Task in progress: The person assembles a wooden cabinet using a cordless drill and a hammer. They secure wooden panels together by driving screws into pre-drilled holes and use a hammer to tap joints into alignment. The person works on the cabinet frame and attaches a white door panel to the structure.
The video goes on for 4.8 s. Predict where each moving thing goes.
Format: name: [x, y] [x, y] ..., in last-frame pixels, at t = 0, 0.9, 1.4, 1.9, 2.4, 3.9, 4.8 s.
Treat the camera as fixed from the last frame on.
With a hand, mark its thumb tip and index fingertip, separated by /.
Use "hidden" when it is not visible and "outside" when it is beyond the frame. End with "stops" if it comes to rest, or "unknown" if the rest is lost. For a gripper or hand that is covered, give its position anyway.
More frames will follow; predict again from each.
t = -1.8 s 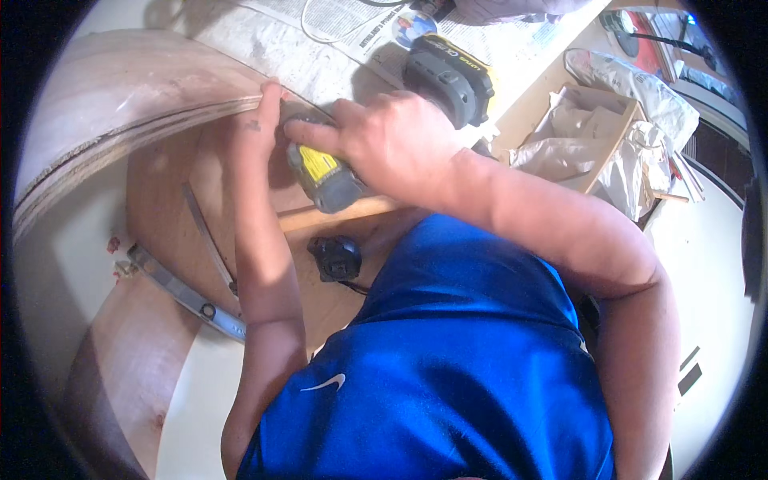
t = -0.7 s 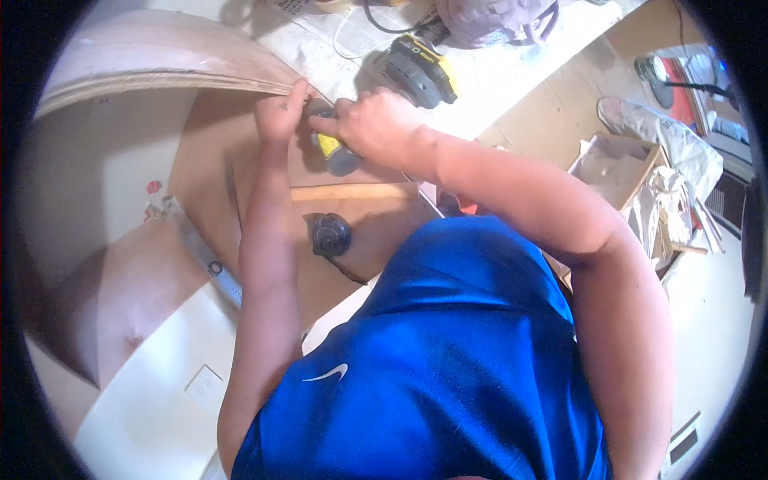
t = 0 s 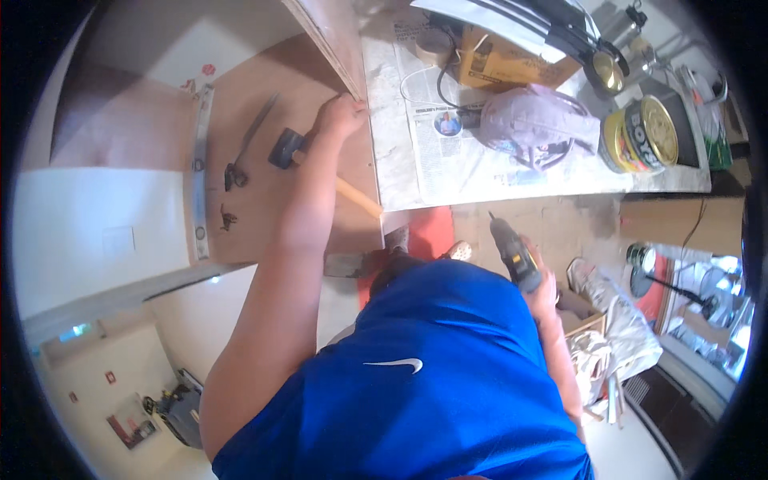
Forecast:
black and yellow cordless drill: [517, 257] [557, 284] [520, 222] [329, 131] [300, 108] [303, 115] [303, 115]
left hand: [364, 108]/[354, 107] [395, 137]/[381, 143] [399, 245]/[391, 239] [226, 229]/[219, 226] [202, 222]/[192, 220] [91, 331]/[79, 351] [98, 317]/[85, 336]
right hand: [512, 276]/[525, 238] [547, 293]/[561, 269] [508, 237]/[523, 189] [344, 146]/[344, 102] [307, 113]/[316, 77] [199, 122]/[198, 141] [193, 117]/[190, 127]

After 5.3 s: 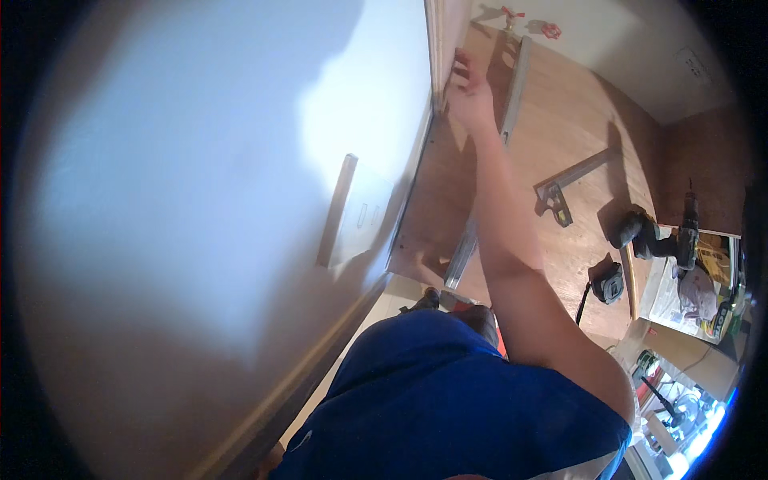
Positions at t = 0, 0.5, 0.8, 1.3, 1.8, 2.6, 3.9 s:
left hand: [177, 400]/[126, 431] [184, 413]/[128, 435] [188, 419]/[129, 436] [194, 429]/[129, 436] [203, 441]/[130, 438] [227, 471]/[122, 446] [533, 208]/[526, 191]
right hand: [446, 80]/[460, 55] [437, 110]/[463, 52] [439, 110]/[463, 54] [437, 108]/[460, 52] [434, 110]/[461, 55] [499, 277]/[505, 260] [651, 277]/[669, 270]

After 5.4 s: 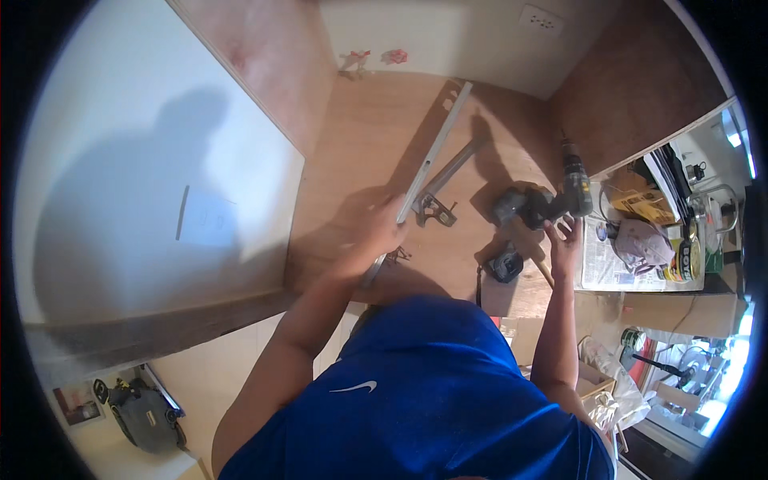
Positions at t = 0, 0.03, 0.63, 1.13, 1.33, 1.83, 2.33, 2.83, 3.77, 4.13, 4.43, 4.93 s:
black and yellow cordless drill: [570, 196] [570, 196] [557, 177] [317, 205] [311, 206] stops
left hand: [403, 222]/[402, 200] [406, 220]/[406, 199] [370, 232]/[356, 206] [306, 203]/[319, 194] [295, 204]/[307, 196] [300, 208]/[312, 201] stops
right hand: [545, 224]/[567, 210] [546, 221]/[566, 208] [533, 194]/[543, 182] [350, 206]/[345, 190] [337, 206]/[334, 193] [341, 212]/[332, 194] [337, 209]/[334, 195] stops

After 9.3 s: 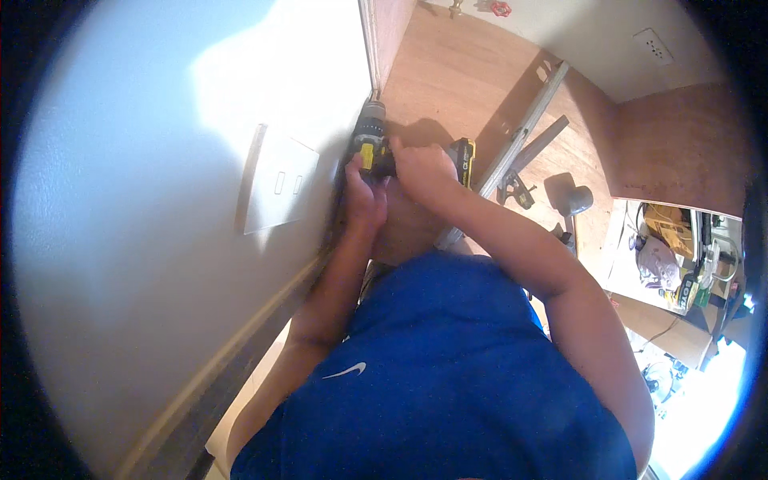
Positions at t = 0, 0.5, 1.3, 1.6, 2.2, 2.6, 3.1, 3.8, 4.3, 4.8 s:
black and yellow cordless drill: [378, 158] [377, 157] [377, 158] [378, 156] [380, 158] [379, 153] [380, 150] [617, 278] [590, 323] [570, 308]
left hand: [356, 156]/[367, 147] [356, 155]/[367, 146] [357, 155]/[368, 146] [356, 153]/[370, 147] [358, 154]/[367, 148] [357, 148]/[369, 143] [359, 144]/[370, 138] [478, 195]/[476, 186] [478, 215]/[481, 215] [497, 207]/[500, 205]
right hand: [402, 166]/[401, 148] [402, 163]/[400, 149] [402, 163]/[402, 150] [403, 162]/[402, 150] [403, 164]/[404, 152] [401, 161]/[404, 150] [405, 165]/[405, 147] [588, 294]/[595, 283] [573, 328]/[575, 327] [550, 321]/[555, 319]

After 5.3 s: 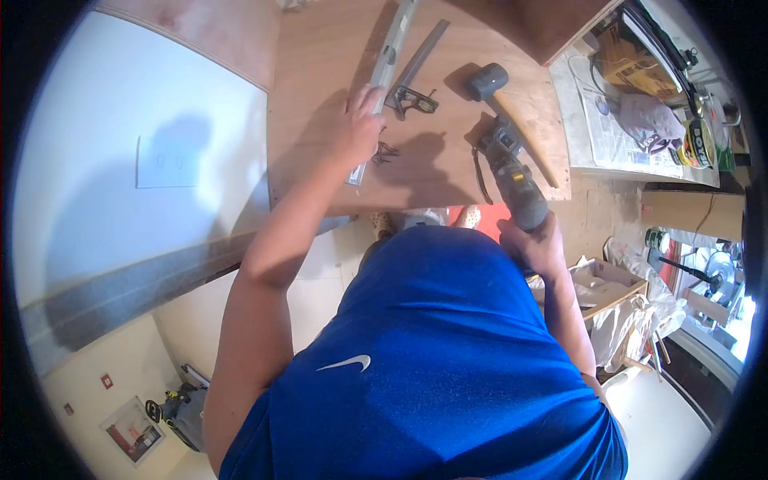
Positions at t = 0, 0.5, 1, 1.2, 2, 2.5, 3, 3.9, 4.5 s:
black and yellow cordless drill: [521, 197] [519, 192] [520, 207] [529, 210] [510, 201] [512, 200] [512, 165] [480, 166] [472, 160]
small black screw: hidden hidden hidden hidden hidden [391, 130] [377, 110] [412, 89] [386, 93]
left hand: [378, 131]/[379, 127] [391, 113]/[387, 110] [428, 88]/[421, 84] [421, 84]/[416, 81] [377, 128]/[380, 127] [384, 127]/[389, 122] [362, 103]/[371, 118] [400, 84]/[411, 86] [373, 87]/[382, 88]
right hand: [503, 226]/[512, 216] [504, 221]/[514, 213] [510, 235]/[521, 226] [515, 238]/[524, 226] [495, 229]/[507, 215] [498, 228]/[509, 211] [500, 206]/[499, 184] [480, 215]/[488, 186] [475, 205]/[479, 177]

